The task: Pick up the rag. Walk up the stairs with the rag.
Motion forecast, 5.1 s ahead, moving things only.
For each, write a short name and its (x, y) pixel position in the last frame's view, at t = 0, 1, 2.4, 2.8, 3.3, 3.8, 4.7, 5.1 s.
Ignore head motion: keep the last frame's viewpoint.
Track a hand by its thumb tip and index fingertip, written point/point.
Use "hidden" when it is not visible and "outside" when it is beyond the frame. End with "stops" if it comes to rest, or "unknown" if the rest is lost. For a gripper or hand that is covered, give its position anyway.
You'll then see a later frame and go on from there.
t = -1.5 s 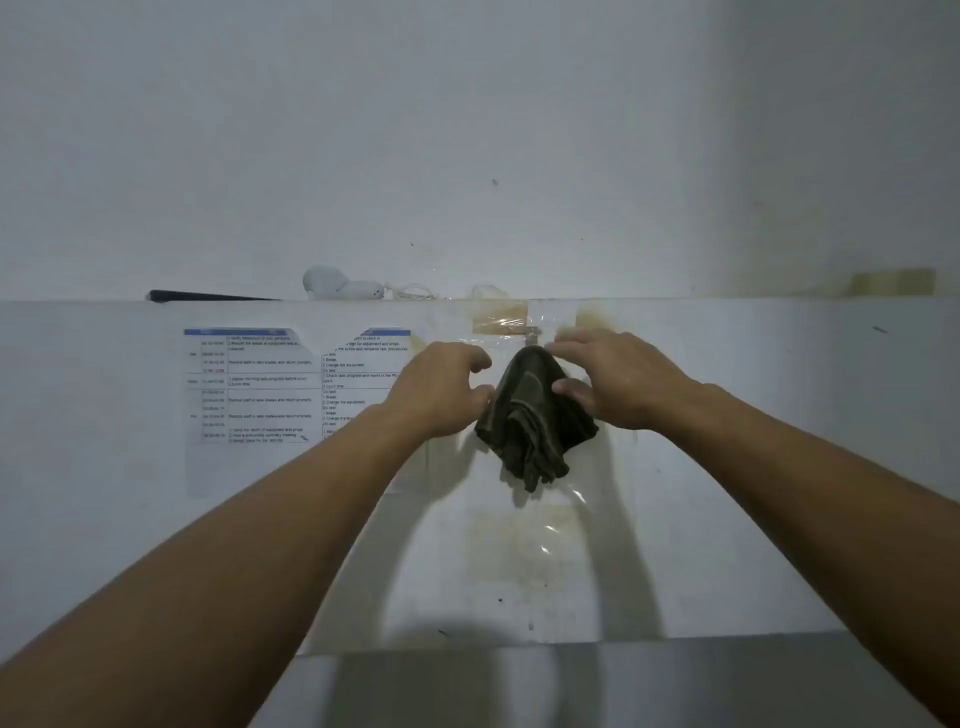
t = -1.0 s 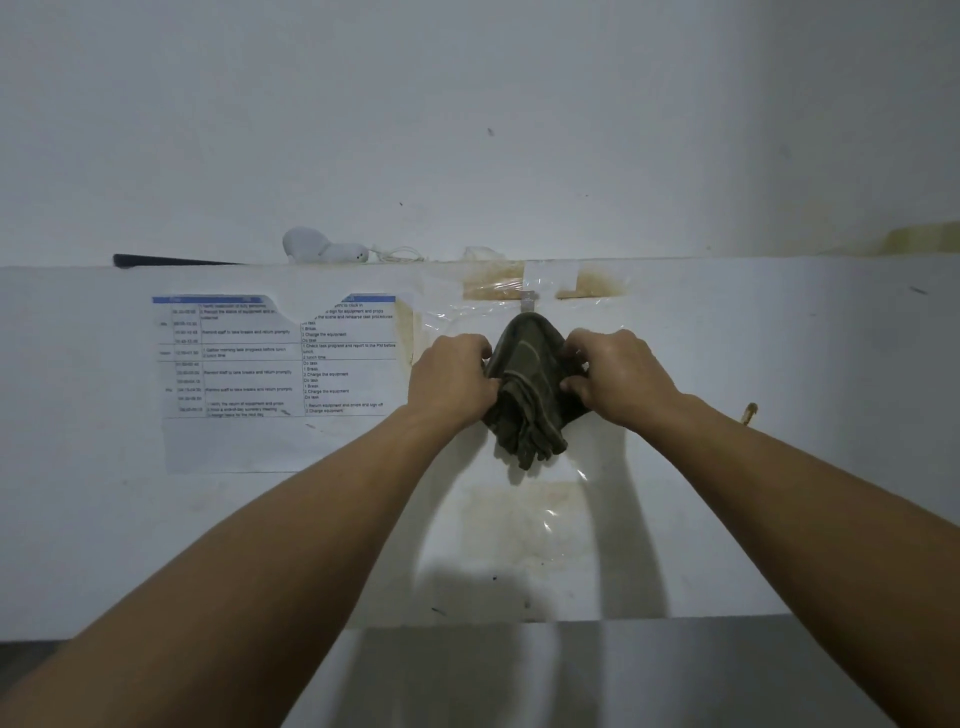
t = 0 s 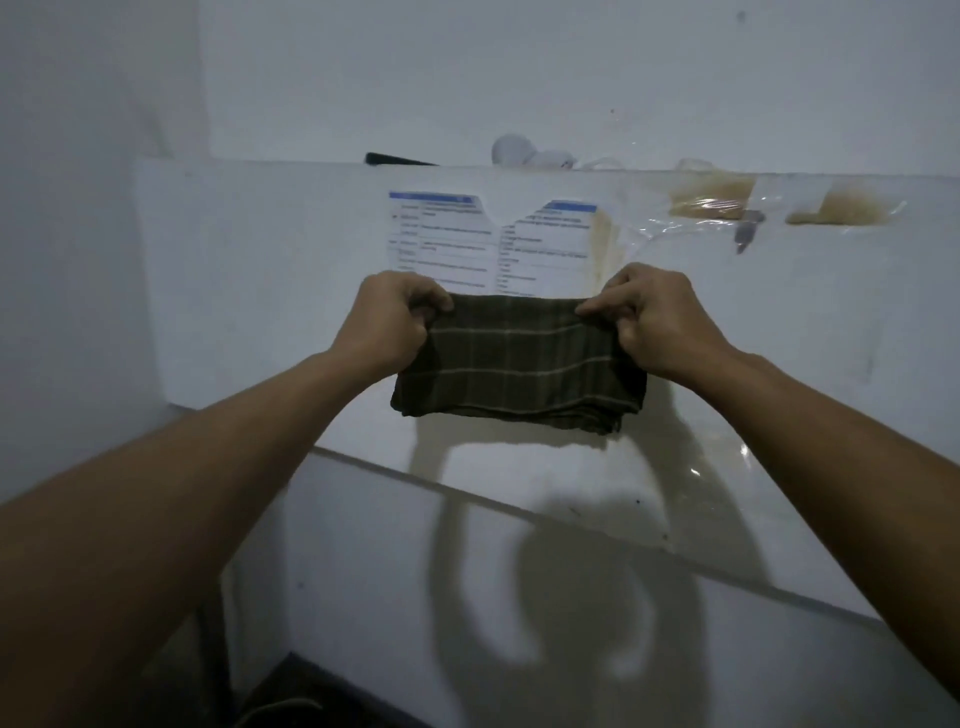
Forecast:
dark green plaid rag: (521, 360) outside hidden hidden hidden hidden hidden hidden
left hand: (429, 310)/(448, 312) outside unknown
right hand: (609, 314)/(585, 304) outside unknown

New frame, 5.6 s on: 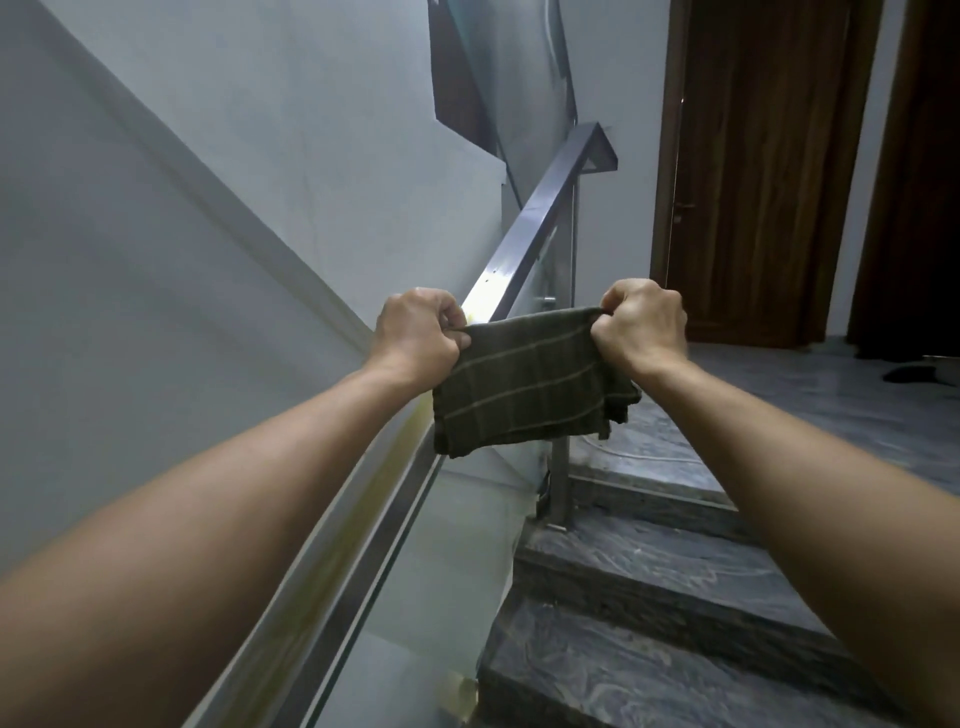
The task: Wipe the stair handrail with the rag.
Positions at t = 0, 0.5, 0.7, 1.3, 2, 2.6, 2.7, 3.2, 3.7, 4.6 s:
dark green plaid rag: (530, 380) (522, 261) (500, 266) (504, 261) (484, 294) (429, 387) (420, 401) (386, 464) (318, 580) outside
left hand: (465, 333)/(465, 329) (481, 237)/(479, 237) (462, 260)/(458, 256) (522, 292)/(488, 259) (492, 336)/(464, 294) (438, 448)/(402, 390) (429, 467)/(393, 404) (389, 525)/(341, 469) (318, 674)/(252, 601) outside
right hand: (611, 315)/(601, 310) (552, 216)/(555, 203) (515, 236)/(517, 202) (515, 246)/(510, 223) (499, 281)/(491, 257) (457, 378)/(445, 335) (448, 393)/(437, 348) (424, 459)/(388, 405) (366, 570)/(321, 504) outside

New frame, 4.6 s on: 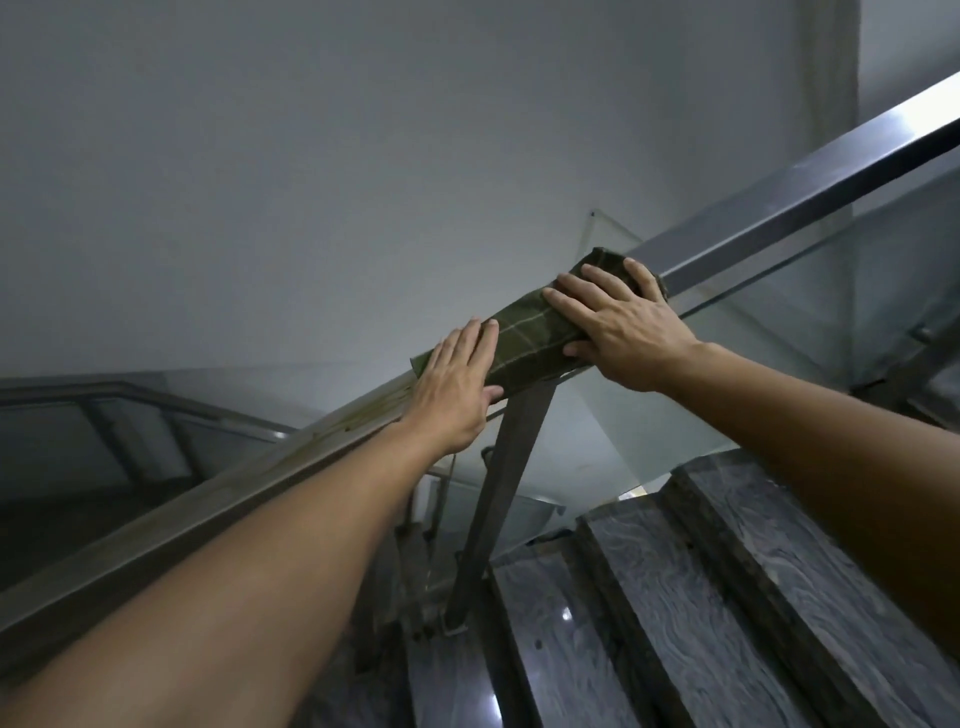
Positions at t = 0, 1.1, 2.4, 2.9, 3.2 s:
dark green plaid rag: (533, 333) (331, 448) (82, 580) outside outside
left hand: (501, 380)/(489, 315) (292, 492)/(280, 430) (53, 624)/(39, 560) outside outside
right hand: (562, 342)/(545, 283) (347, 468)/(337, 412) (86, 604)/(97, 547) outside/(3, 594) outside

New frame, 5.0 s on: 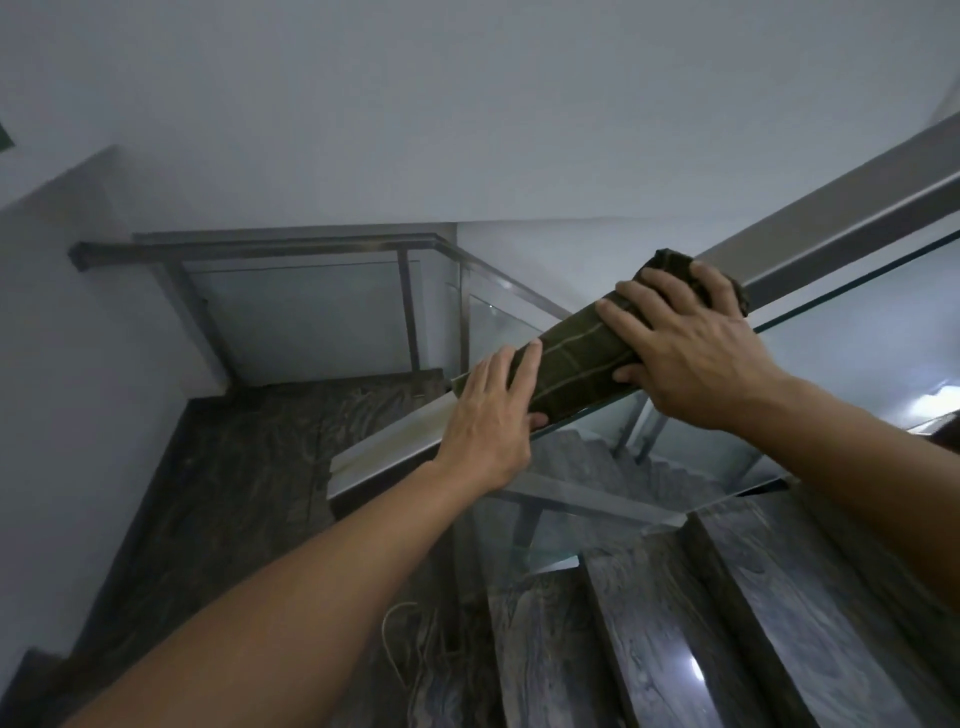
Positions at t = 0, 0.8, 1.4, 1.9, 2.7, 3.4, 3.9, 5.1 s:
dark green plaid rag: (593, 348) (422, 436) (391, 451) (384, 459) (364, 469) (348, 479) (354, 485) (335, 506)
left hand: (547, 414)/(534, 334) (397, 488)/(380, 419) (357, 503)/(345, 440) (363, 521)/(333, 447) (331, 506)/(328, 439) (322, 490)/(350, 449) (342, 491)/(371, 471) (336, 501)/(335, 488)
right hand: (618, 377)/(604, 308) (441, 453)/(430, 386) (414, 472)/(396, 404) (403, 484)/(396, 415) (375, 502)/(375, 430) (339, 519)/(355, 447) (327, 506)/(355, 454) (328, 529)/(335, 505)

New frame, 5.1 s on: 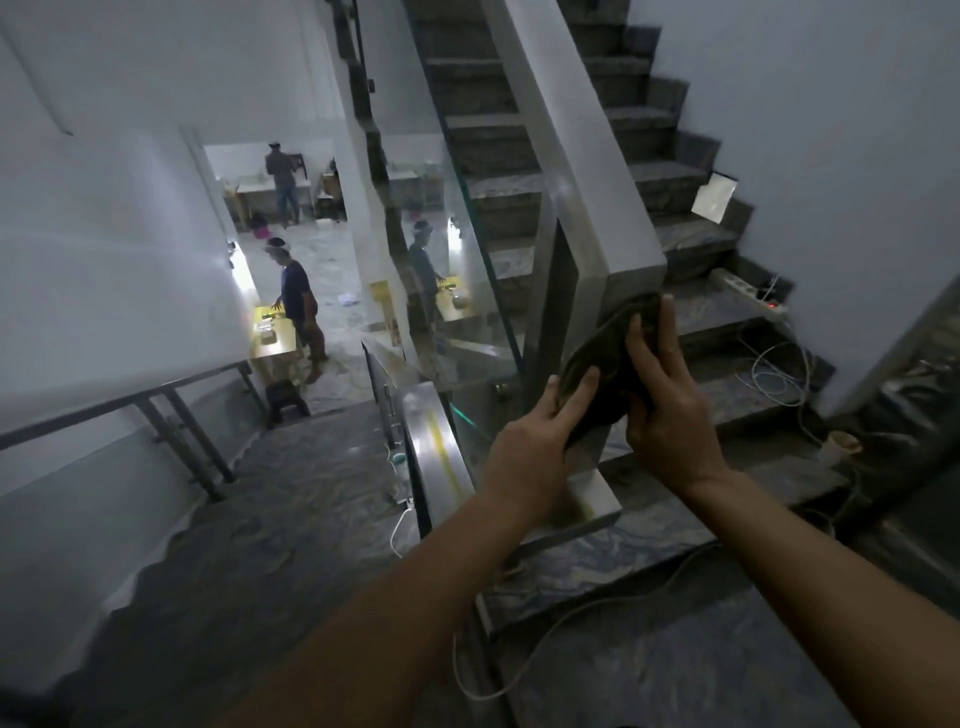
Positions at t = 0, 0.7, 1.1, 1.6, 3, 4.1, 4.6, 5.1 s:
dark green plaid rag: (607, 368) (564, 493) (557, 516) (528, 524) (460, 504) (433, 438) (430, 438) (430, 484)
left hand: (568, 431)/(592, 361) (543, 522)/(558, 462) (539, 555)/(536, 487) (516, 529)/(490, 479) (451, 475)/(441, 430) (430, 407)/(429, 377) (426, 410)/(419, 382) (415, 454)/(411, 432)
right hand: (629, 385)/(632, 318) (594, 528)/(593, 440) (580, 528)/(583, 471) (569, 531)/(560, 483) (475, 552)/(487, 512) (413, 488)/(438, 452) (408, 480)/(428, 469) (419, 532)/(424, 481)

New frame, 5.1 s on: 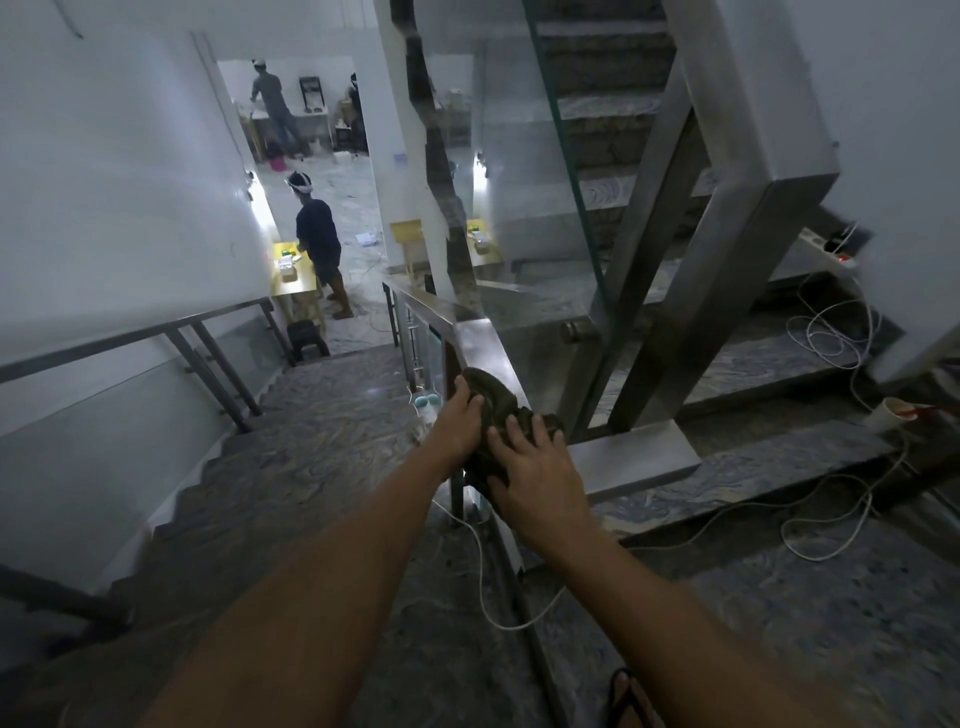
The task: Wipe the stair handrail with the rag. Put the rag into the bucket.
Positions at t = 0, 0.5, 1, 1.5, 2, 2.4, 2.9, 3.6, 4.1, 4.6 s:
dark green plaid rag: (495, 425) (542, 484) (579, 529) (751, 548) outside outside outside outside outside outside
left hand: (479, 393)/(472, 370) (510, 458)/(511, 450) (531, 550)/(530, 536) (685, 537)/(703, 500) (947, 512)/(954, 526) outside outside outside outside outside
right hand: (487, 472)/(491, 421) (596, 549)/(576, 489) (647, 526)/(609, 497) (849, 563)/(814, 524) outside outside outside outside outside outside

